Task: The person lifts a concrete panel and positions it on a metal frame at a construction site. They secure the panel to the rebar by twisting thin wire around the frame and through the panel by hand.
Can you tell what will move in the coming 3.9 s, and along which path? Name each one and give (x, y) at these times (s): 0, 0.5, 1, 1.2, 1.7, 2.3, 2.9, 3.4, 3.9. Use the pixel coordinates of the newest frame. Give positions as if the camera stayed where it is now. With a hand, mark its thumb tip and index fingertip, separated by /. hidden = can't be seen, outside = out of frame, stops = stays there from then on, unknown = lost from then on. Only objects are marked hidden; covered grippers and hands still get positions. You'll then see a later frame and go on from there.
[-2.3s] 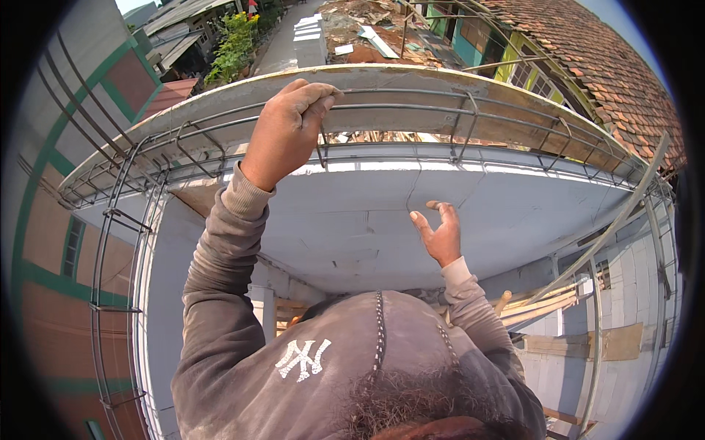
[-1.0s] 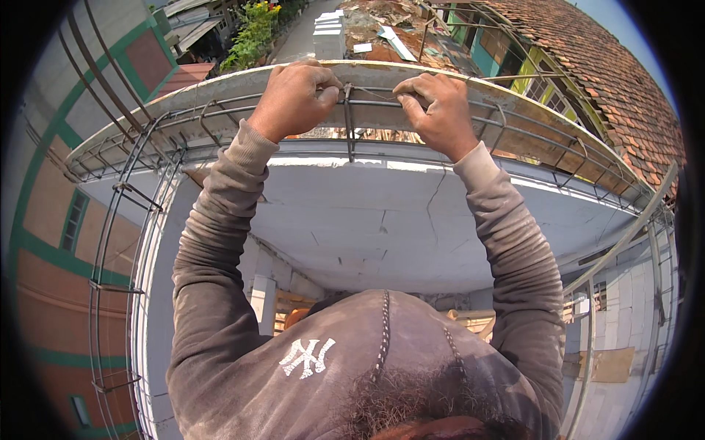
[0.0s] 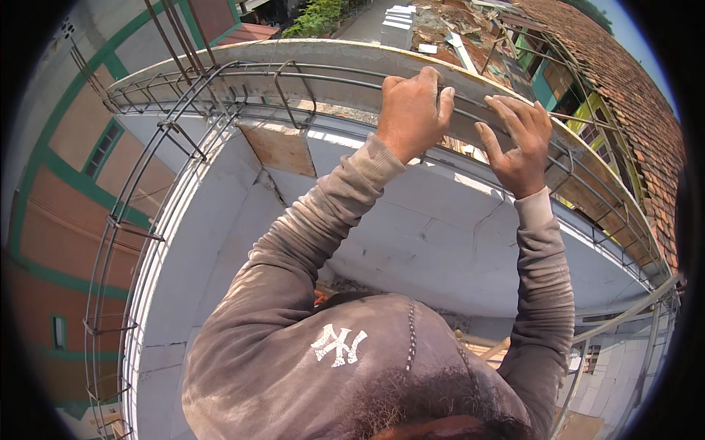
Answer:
long grey concrete panel: (622, 317) (622, 317) (622, 317) (622, 317) (635, 308) (637, 307) (617, 347) (622, 367) (605, 355)
left hand: (450, 94)/(438, 87) (426, 84)/(420, 75) (364, 73)/(356, 59) (323, 70)/(318, 60) (294, 51)/(284, 44) (296, 39)/(283, 33) (282, 40)/(271, 37) (354, 52)/(331, 37) (385, 88)/(356, 52)
right hand: (481, 128)/(490, 101) (523, 165)/(542, 130) (599, 324)/(602, 328) (596, 331)/(596, 339) (636, 299)/(634, 316) (633, 301)/(631, 310) (622, 359)/(620, 370) (614, 390)/(606, 399) unknown

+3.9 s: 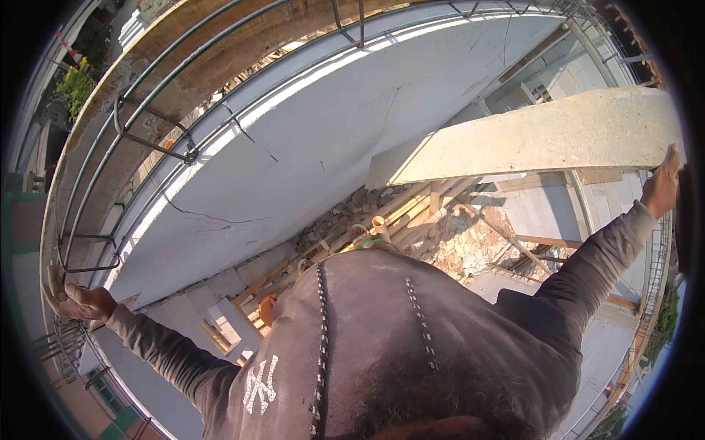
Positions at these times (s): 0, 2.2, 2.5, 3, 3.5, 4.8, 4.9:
long grey concrete panel: (551, 134) (58, 284) (103, 207) (146, 183) (150, 186) (147, 173) (160, 152)
left hand: (64, 287)/(46, 284) (212, 267)/(246, 190) (194, 228)/(217, 157) (215, 232)/(282, 148) (197, 187)/(253, 133) (197, 215)/(228, 181) (194, 244)/(161, 223)

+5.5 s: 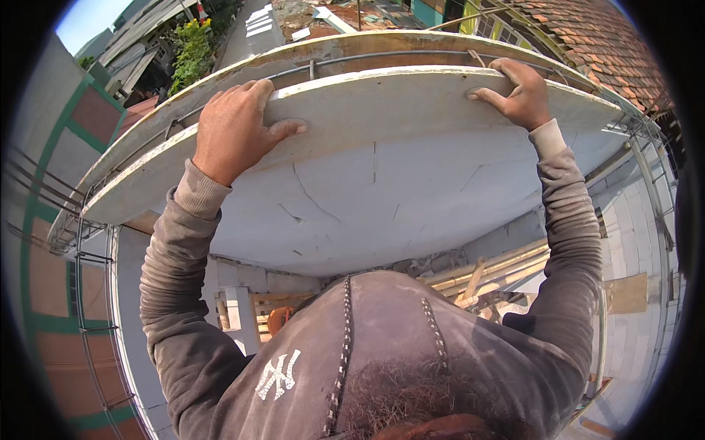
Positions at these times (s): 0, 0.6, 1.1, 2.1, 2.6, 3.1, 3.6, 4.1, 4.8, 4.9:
long grey concrete panel: (358, 108) (329, 118) (325, 115) (302, 133) (280, 148) (303, 134) (301, 135) (285, 137) (292, 133) (291, 132)
thin tie wire: hidden hidden hidden (242, 55) (185, 91) (276, 31) (277, 50) (271, 107) (292, 88) (290, 88)
left hand: (294, 129)/(264, 97) (304, 125)/(272, 92) (308, 121)/(273, 97) (316, 118)/(283, 96) (314, 121)/(283, 99) (315, 120)/(280, 96) (307, 116)/(277, 90) (291, 105)/(273, 81) (304, 98)/(284, 83) (304, 98)/(284, 83)
right hand: (475, 96)/(493, 67) (478, 93)/(493, 65) (475, 75)/(501, 71) (233, 57)/(246, 46) (178, 91)/(189, 85) outside/(280, 10) (282, 67)/(279, 64) (279, 120)/(274, 112) (319, 200)/(325, 196) (318, 203)/(323, 201)

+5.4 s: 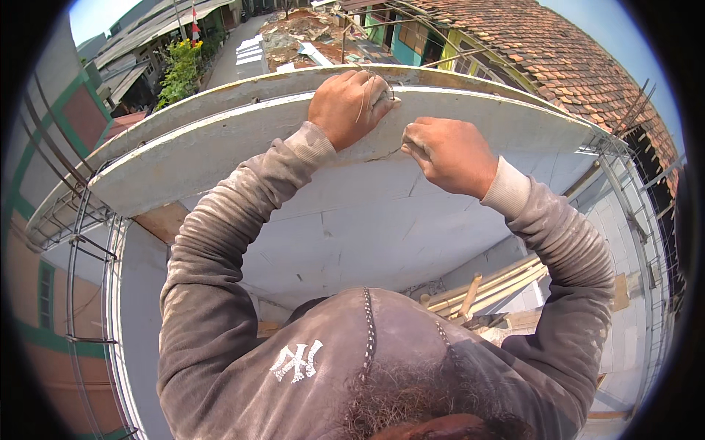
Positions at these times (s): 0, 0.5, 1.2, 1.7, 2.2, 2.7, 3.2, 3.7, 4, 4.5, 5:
long grey concrete panel: (380, 134) (364, 147) (372, 143) (370, 132) (378, 135) (380, 135) (378, 134) (374, 139) (380, 136) stops
thin tie wire: (380, 104) (379, 107) (394, 88) (393, 89) (396, 87) (404, 92) (399, 93) (385, 100) (401, 92) (400, 92) (390, 89)
left hand: (394, 104)/(378, 91) (383, 101)/(380, 90) (388, 117)/(386, 79) (394, 104)/(382, 93) (392, 97)/(382, 92) (394, 97)/(381, 93) (386, 99)/(382, 92) (384, 99)/(380, 91) (386, 99)/(379, 93) (382, 98)/(379, 92) (372, 101)/(373, 93)
right hand: (413, 144)/(415, 144) (402, 135)/(397, 132) (412, 94)/(404, 86) (403, 81)/(414, 83) (422, 84)/(414, 78) (426, 95)/(439, 97) (407, 101)/(432, 108) (394, 100)/(409, 117) (412, 90)/(428, 97) (421, 82)/(423, 99) (437, 76)/(416, 94)

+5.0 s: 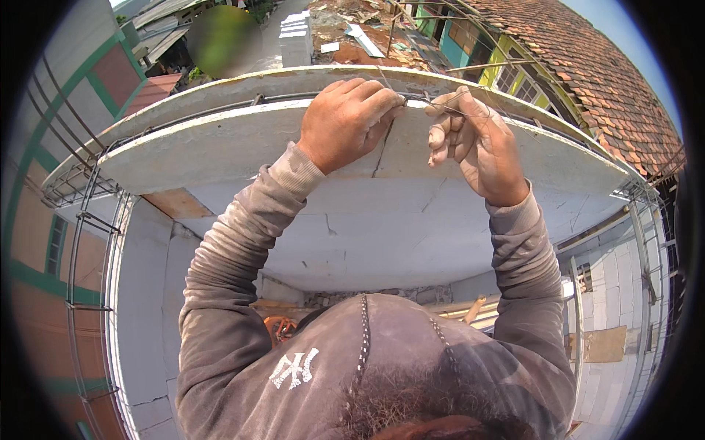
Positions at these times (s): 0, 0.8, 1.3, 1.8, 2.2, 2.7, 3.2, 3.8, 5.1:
long grey concrete panel: (391, 148) (394, 140) (366, 139) (349, 133) (351, 134) (359, 136) (450, 158) (384, 121) (472, 153)
thin tie wire: (410, 101) (384, 113) (395, 116) stops
left hand: (390, 111)/(391, 102) (364, 123)/(368, 123) (333, 170)/(275, 169) (328, 151)/(269, 172) (331, 153)/(270, 173) (330, 165)/(242, 164) (262, 154)/(237, 100) (230, 145)/(205, 99) (237, 155)/(221, 102)
right hand: (468, 95)/(439, 112) (473, 156)/(495, 119) (478, 156)/(495, 119) (487, 141)/(501, 105) (483, 145)/(499, 110) (478, 151)/(496, 113) (458, 157)/(484, 116) (465, 283)/(471, 281) (539, 186)/(529, 186)

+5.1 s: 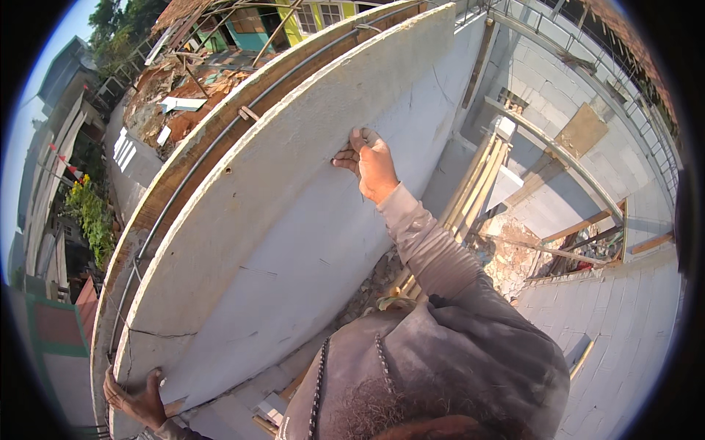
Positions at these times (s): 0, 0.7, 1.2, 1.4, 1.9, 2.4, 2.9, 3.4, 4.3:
long grey concrete panel: (242, 203) (198, 238) (216, 223) (235, 210) (289, 154) (339, 87) (353, 81) (350, 72) (365, 79)
left hand: (145, 374)/(105, 367) (145, 363)/(101, 361) (145, 363)/(102, 365) (143, 368)/(104, 370) (190, 355)/(180, 380) (354, 105)/(332, 51) (343, 104)/(317, 52) (335, 98)/(301, 53) (354, 102)/(342, 49)
right hand: (353, 128)/(347, 136) (351, 120)/(345, 132) (352, 122)/(350, 135) (351, 124)/(350, 140) (337, 144)/(339, 156) (336, 166)/(331, 161) (372, 172)/(376, 178) (502, 269)/(507, 266) (481, 262)/(481, 258)

